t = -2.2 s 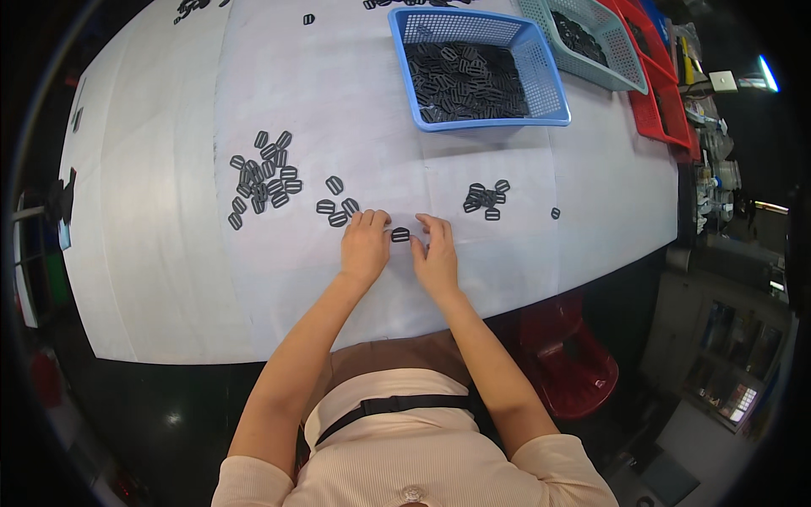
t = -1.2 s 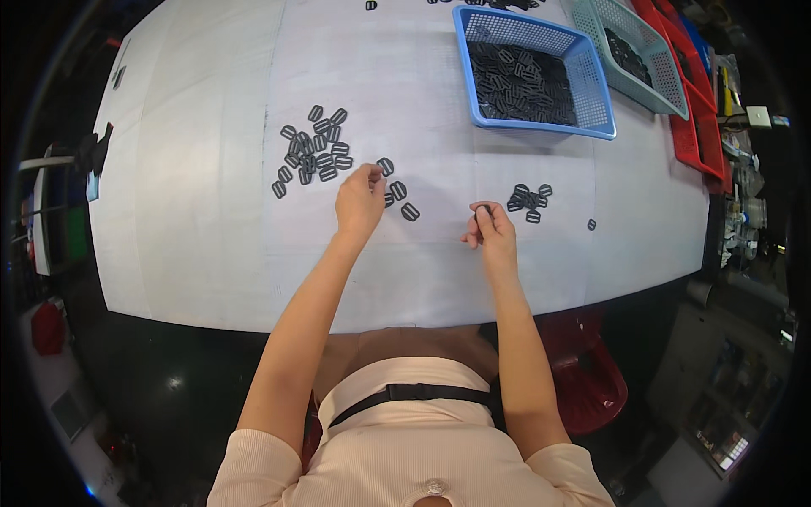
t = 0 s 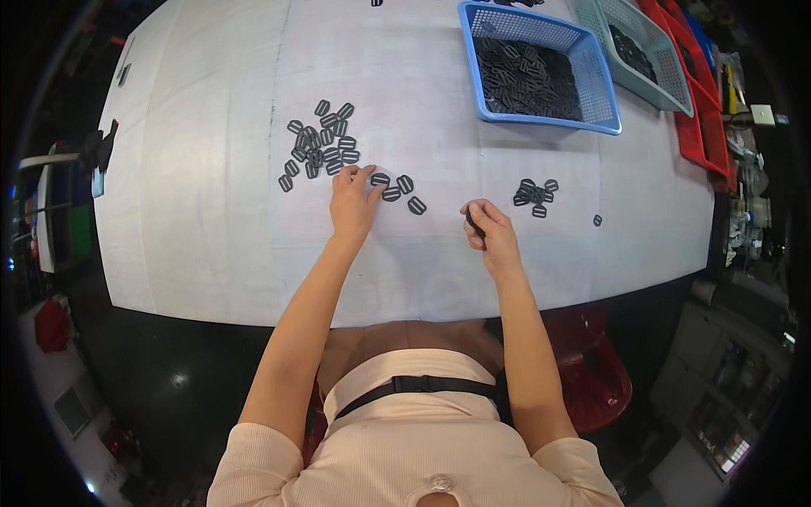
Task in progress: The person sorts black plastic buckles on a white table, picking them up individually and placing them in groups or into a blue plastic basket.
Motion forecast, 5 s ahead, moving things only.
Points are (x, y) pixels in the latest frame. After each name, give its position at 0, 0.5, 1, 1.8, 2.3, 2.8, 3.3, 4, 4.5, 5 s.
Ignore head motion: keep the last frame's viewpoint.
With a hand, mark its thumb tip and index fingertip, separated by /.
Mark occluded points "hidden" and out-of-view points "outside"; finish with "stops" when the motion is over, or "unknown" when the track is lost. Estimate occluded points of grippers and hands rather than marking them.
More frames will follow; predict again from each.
black plastic buckle: (380, 180) (415, 209) hidden hidden hidden hidden hidden hidden hidden hidden
black plastic buckle: (392, 194) (392, 194) (392, 194) (392, 194) (392, 194) (392, 194) (391, 180) (440, 209) hidden hidden
left hand: (378, 188)/(371, 174) (410, 205)/(414, 198) (426, 192)/(437, 201) (407, 189)/(400, 174) (416, 222)/(411, 212) (436, 227)/(434, 221) (391, 184)/(388, 178) (420, 220)/(423, 212) (309, 150)/(299, 129) (425, 166)/(438, 139)
right hand: (474, 202)/(467, 218) (432, 212)/(432, 210) (436, 206)/(441, 206) (468, 204)/(457, 214) (477, 208)/(471, 233) (453, 224)/(445, 229) (457, 226)/(450, 244) (448, 192)/(454, 210) (536, 87)/(553, 76) (527, 107)/(531, 93)

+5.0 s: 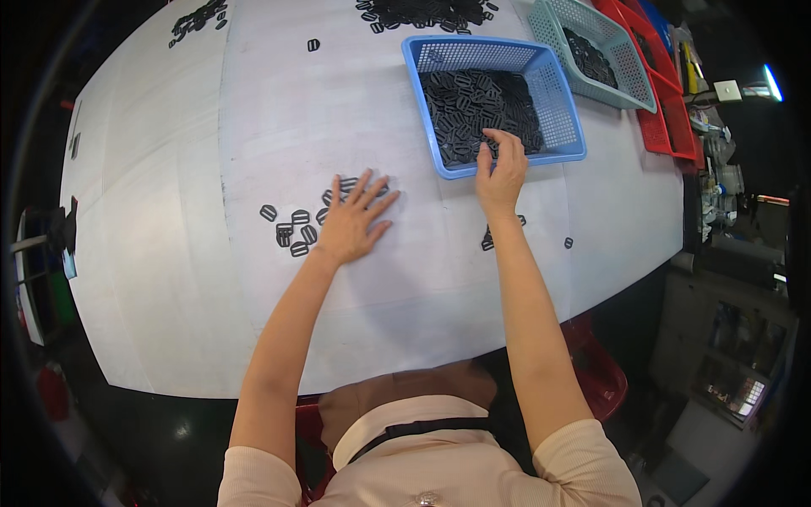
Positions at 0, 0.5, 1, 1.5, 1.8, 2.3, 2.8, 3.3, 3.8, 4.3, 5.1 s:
black plastic buckle: hidden (409, 195) (433, 207) hidden hidden hidden hidden hidden hidden hidden hidden
black plastic buckle: hidden hidden hidden (403, 222) (382, 247) (386, 297) hidden hidden hidden hidden hidden
black plastic buckle: hidden (411, 239) (411, 239) (411, 239) (411, 239) (411, 239) (411, 239) (411, 239) (411, 239) (419, 240) (472, 267)
left hand: (387, 223)/(397, 193) (278, 205)/(260, 186) (374, 234)/(370, 214) (402, 226)/(398, 218) (389, 249)/(393, 247) (382, 282)/(399, 287) (407, 267)/(403, 275) (430, 282)/(425, 283) (427, 266)/(427, 253) (416, 248)/(410, 241) (419, 317)/(419, 295)
right hand: (486, 148)/(490, 133) (457, 229)/(459, 216) (426, 210)/(434, 203) (464, 267)/(460, 282) (452, 260)/(445, 262) (432, 258)/(438, 249) (463, 261)/(450, 271) (444, 274)/(436, 273) (455, 265)/(438, 270) (523, 129)/(516, 127) (469, 268)/(456, 260)

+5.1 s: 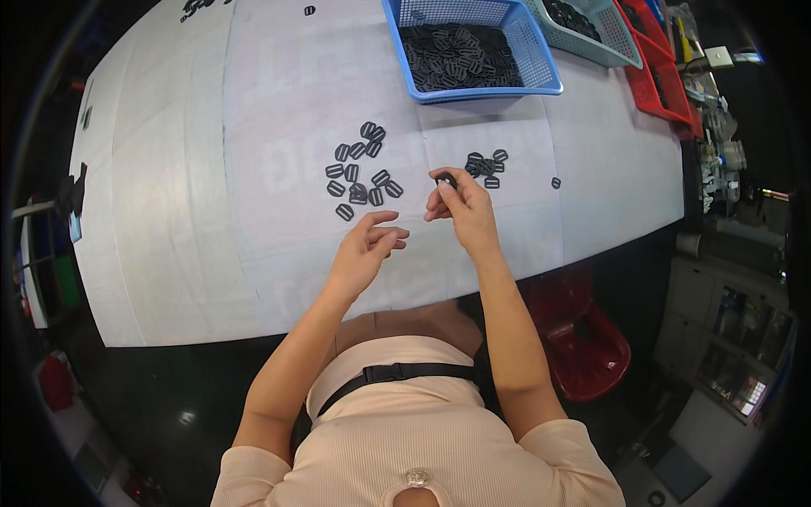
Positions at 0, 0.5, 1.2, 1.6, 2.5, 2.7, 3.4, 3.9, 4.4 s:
left hand: (394, 232)/(396, 215) (377, 198)/(383, 192) (342, 128)/(342, 128) (334, 124)/(341, 125) (391, 154)/(407, 138) (382, 174)/(406, 149) (394, 130)/(377, 115) (381, 163)/(385, 147) (436, 182)/(432, 173)
right hand: (443, 183)/(432, 177) (435, 175)/(424, 193) (451, 117)/(436, 120) (417, 55)/(418, 39) (409, 173)/(403, 170) (415, 188)/(409, 189) (487, 54)/(489, 51) (488, 107)/(492, 86) (446, 190)/(440, 188)

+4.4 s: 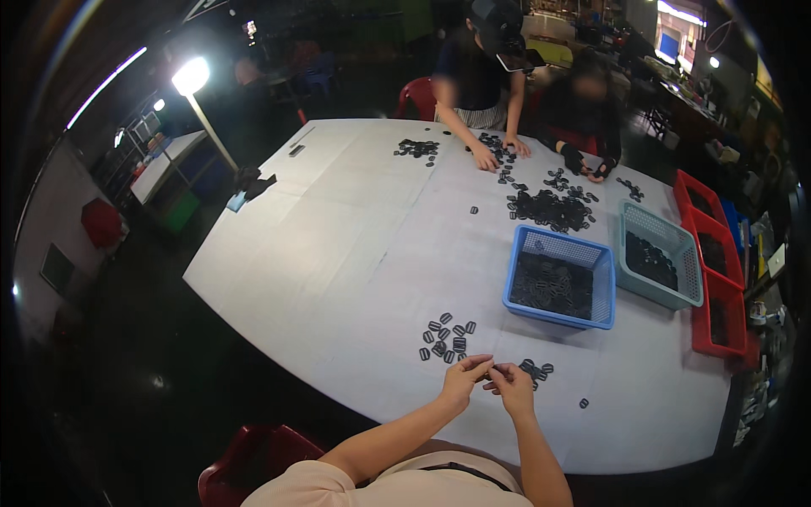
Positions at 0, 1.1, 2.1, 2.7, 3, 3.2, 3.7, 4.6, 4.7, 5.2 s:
left hand: (487, 362)/(488, 356) (477, 378)/(486, 374) (464, 354)/(469, 356) (468, 368)/(472, 360) (453, 333)/(447, 322) (453, 331)/(447, 326) (484, 365)/(485, 363) (472, 368)/(475, 366) (485, 378)/(489, 376) (433, 324)/(427, 317)
right hand: (490, 370)/(488, 368) (484, 389)/(483, 374) (527, 362)/(506, 375) (501, 376)/(496, 379) (513, 373)/(507, 387) (506, 379)/(498, 391) (491, 360)/(491, 364) (510, 380)/(501, 385) (501, 378)/(496, 383) (522, 370)/(518, 391)

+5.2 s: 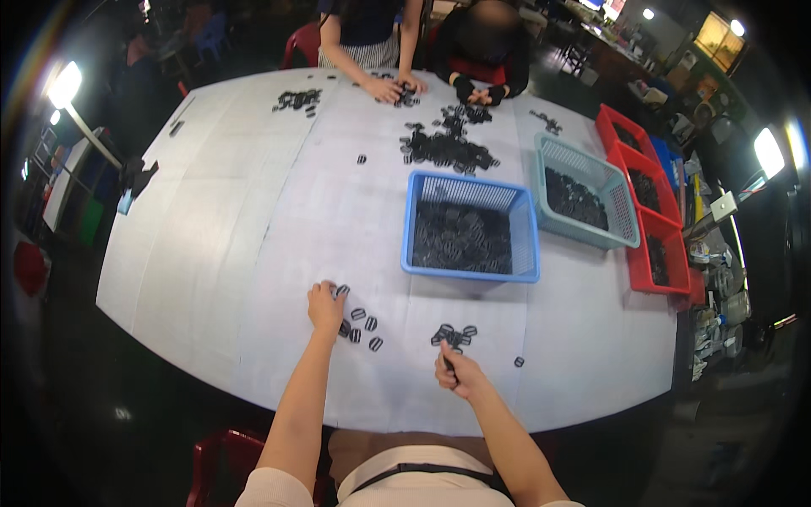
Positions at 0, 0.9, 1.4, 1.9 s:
black plastic buckle: (342, 292) (366, 323) (390, 351) hidden
left hand: (342, 295)/(334, 288) (399, 338)/(406, 331) (377, 322)/(407, 331) (408, 346)/(428, 346)
right hand: (447, 340)/(446, 364) (400, 351)/(398, 355) (415, 346)/(400, 357) (419, 346)/(410, 356)

